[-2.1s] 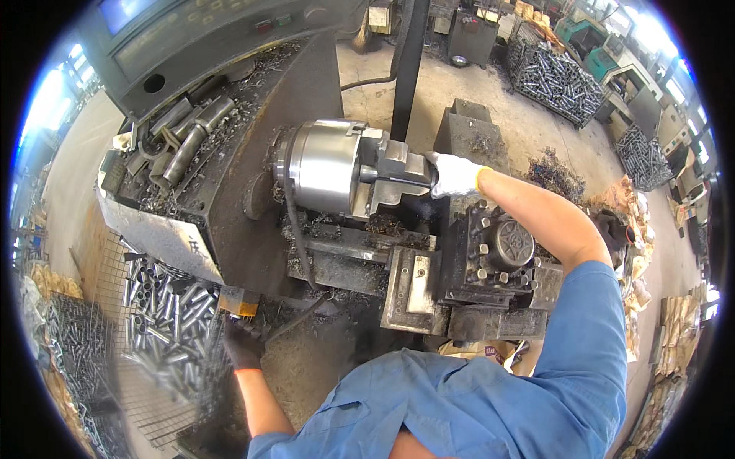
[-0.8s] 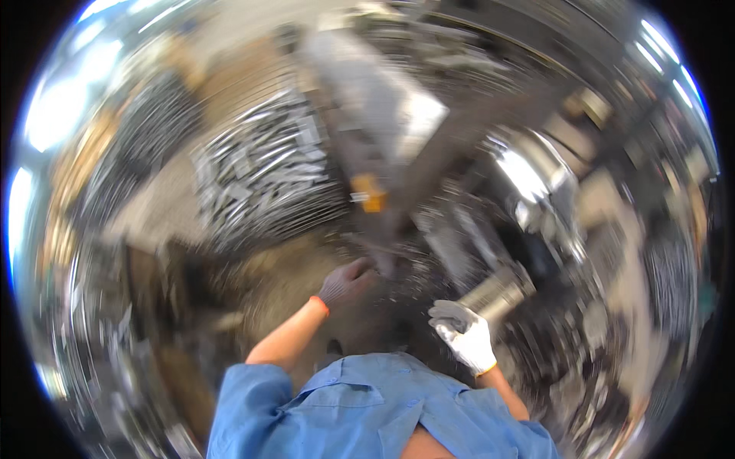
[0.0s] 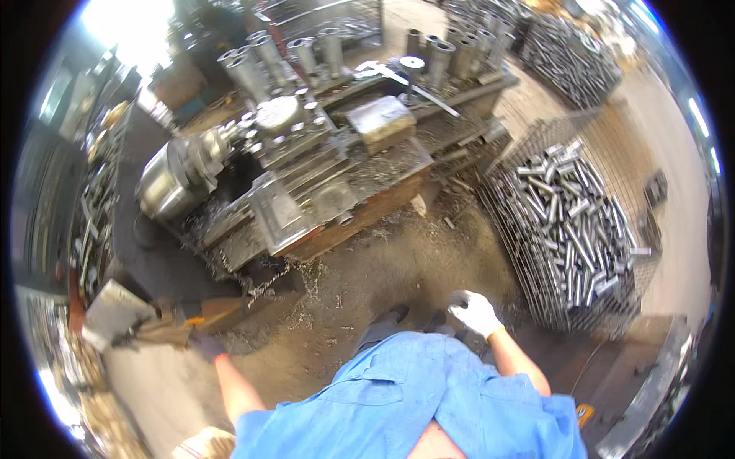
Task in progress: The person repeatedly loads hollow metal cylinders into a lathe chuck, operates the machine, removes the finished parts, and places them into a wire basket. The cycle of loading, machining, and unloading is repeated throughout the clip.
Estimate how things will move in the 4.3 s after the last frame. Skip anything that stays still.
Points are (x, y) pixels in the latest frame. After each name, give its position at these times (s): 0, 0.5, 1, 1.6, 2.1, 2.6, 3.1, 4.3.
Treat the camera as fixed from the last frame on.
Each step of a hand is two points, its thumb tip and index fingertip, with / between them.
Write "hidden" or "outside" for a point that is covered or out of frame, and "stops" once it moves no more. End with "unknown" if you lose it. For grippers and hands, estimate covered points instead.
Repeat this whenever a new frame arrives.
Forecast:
hollow steel tube: hidden hidden hidden hidden hidden (407, 253) (254, 205) (294, 202)
hollow steel tube: hidden hidden hidden hidden (571, 217) (461, 210) (302, 46) (277, 63)
left hand: (195, 326)/(192, 330) (358, 249)/(356, 250) (532, 125)/(539, 103) (532, 119)/(528, 107) (555, 173)/(567, 160) (412, 269)/(395, 250) (282, 209)/(266, 197) (185, 169)/(173, 150)
right hand: (449, 310)/(451, 297) (489, 278)/(490, 269) (596, 239)/(603, 243) (603, 231)/(605, 236) (577, 234)/(568, 230) (474, 243)/(460, 236) (306, 61)/(308, 45) (229, 123)/(228, 111)

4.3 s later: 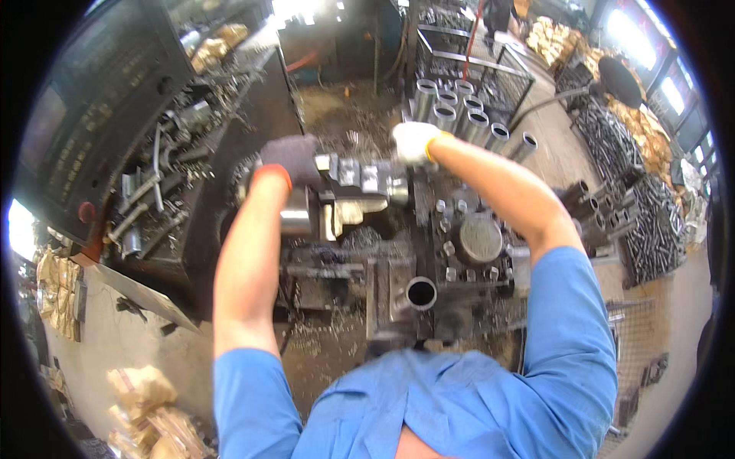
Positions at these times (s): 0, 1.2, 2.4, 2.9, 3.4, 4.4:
hollow steel tube: (416, 295) (387, 286) (403, 283) (413, 280) (413, 280) (358, 295)
hollow steel tube: (397, 184) (390, 187) (437, 171) (386, 338) (447, 327) (470, 324)
curved metal half sleeve: hidden hidden (437, 170) (380, 329) (357, 338) (355, 305)
curved metal half sleeve: hidden hidden hidden (389, 320) (389, 314) (369, 297)
left hand: (320, 185)/(312, 147) (409, 298)/(394, 267) (417, 299)/(401, 272) (370, 308)/(368, 296) (350, 308)/(360, 302) (314, 290)/(347, 274)
right hand: (394, 167)/(394, 147) (393, 214)/(387, 205) (461, 184)/(461, 161) (392, 346)/(394, 347) (428, 353)/(431, 323) (363, 341)/(383, 318)

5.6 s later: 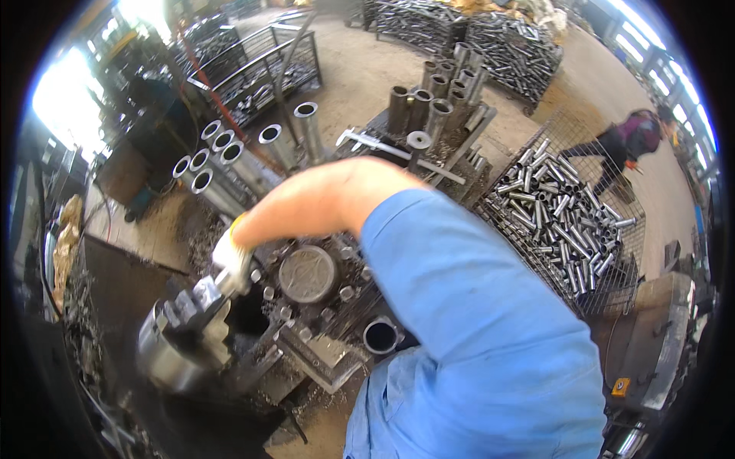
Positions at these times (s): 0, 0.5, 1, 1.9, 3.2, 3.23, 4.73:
hollow steel tube: (220, 283) (225, 274) (232, 273) (232, 273) hidden hidden hidden
hollow steel tube: (381, 336) (381, 336) (381, 336) (381, 336) outside outside outside
left hand: (260, 455)/(268, 448) outside outside (107, 425)/(93, 431) outside outside (617, 452)/(631, 444)
right hand: (253, 292)/(244, 276) (246, 288)/(214, 266) (342, 225)/(326, 200) (419, 260)/(400, 247) outside outside unknown

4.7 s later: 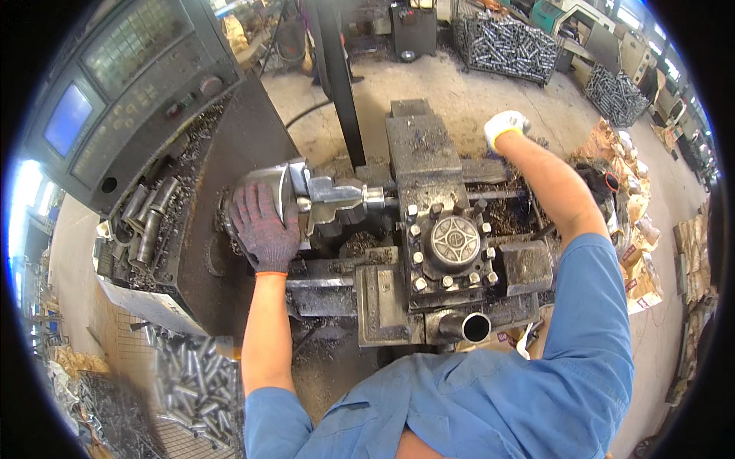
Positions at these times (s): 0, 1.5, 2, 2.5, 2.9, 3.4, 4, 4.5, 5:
hollow steel tube: (374, 197) (365, 212) (378, 324) (546, 350) hidden hidden hidden hidden hidden
hollow steel tube: (464, 328) (464, 328) (464, 328) (464, 328) (451, 325) (328, 334) (382, 173) (371, 199) (375, 197)
curved metal half sleeve: hidden (385, 229) (378, 331) (351, 340) (381, 355) (326, 326) (390, 174) hidden hidden
curved metal half sleeve: hidden (401, 208) (390, 321) (387, 303) (387, 303) (389, 304) (388, 164) hidden hidden
left hand: (292, 206)/(262, 186) (322, 243)/(297, 206) (374, 318)/(381, 304) (332, 310)/(368, 317) (376, 332)/(398, 335) (318, 298)/(342, 297) (293, 319)/(300, 299) (230, 365)/(244, 363) (234, 359)/(240, 355)
right hand: (475, 145)/(481, 141) (393, 286)/(420, 228) (385, 357)/(395, 361) (532, 366)/(537, 371) (434, 338)/(438, 321) (386, 313)/(395, 295) (420, 175)/(406, 152) (385, 216)/(384, 188) (385, 200)/(371, 161)

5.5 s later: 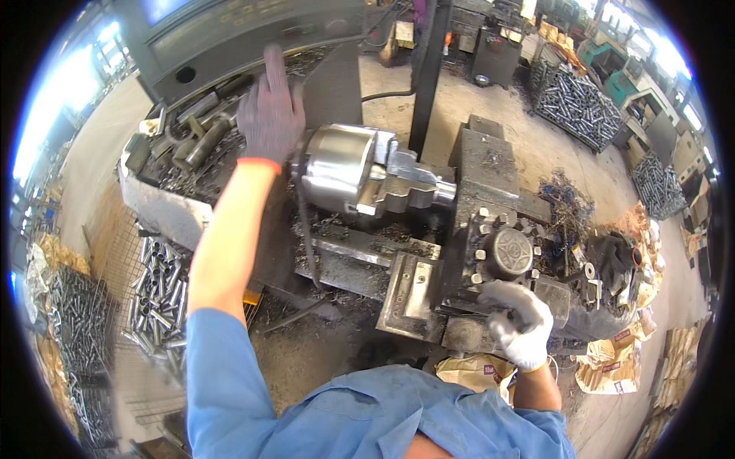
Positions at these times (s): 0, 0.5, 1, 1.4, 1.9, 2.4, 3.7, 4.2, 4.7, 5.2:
left hand: (294, 92)/(267, 55) (301, 316)/(293, 306) outside outside outside (133, 392)/(131, 395) outside outside outside unknown
right hand: (489, 318)/(492, 289) (384, 358)/(372, 343) (310, 391)/(309, 386) (276, 432)/(276, 423) (208, 396)/(210, 391) (148, 334)/(147, 331) (184, 458)/(181, 456) outside outside outside

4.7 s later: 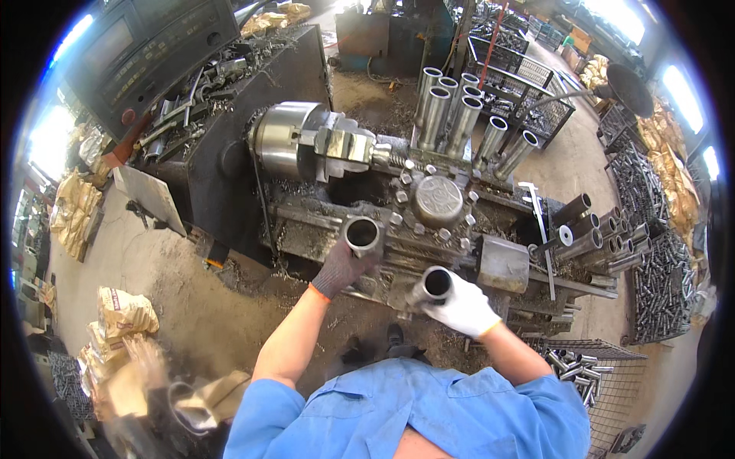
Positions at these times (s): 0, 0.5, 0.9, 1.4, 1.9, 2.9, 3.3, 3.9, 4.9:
hollow steel tube: (381, 153) (381, 153) (381, 153) (385, 157) (418, 136) (385, 325) (521, 239) (493, 222) (493, 222)
hollow steel tube: (363, 241) (364, 242) (364, 242) (364, 242) (364, 242) (364, 242) (364, 242) (334, 256) (339, 147)
curved metal half sleeve: hidden hidden hidden hidden (425, 138) (308, 290) (313, 281) (312, 276) (353, 152)
left hand: (375, 258)/(368, 229) (310, 140)/(311, 108) (319, 142)/(320, 103) (311, 142)/(298, 108) (317, 137)/(305, 104) (290, 257)/(321, 268) (292, 246)/(323, 255) (297, 243)/(320, 252) (362, 200)/(369, 192)
right hand: (427, 301)/(435, 277) (418, 171)/(420, 163) (377, 75)/(383, 63) (395, 175)/(398, 176) (446, 157)/(450, 136) (377, 346)/(387, 313) (501, 242)/(519, 232) (344, 287)/(348, 285) (385, 182)/(378, 125)

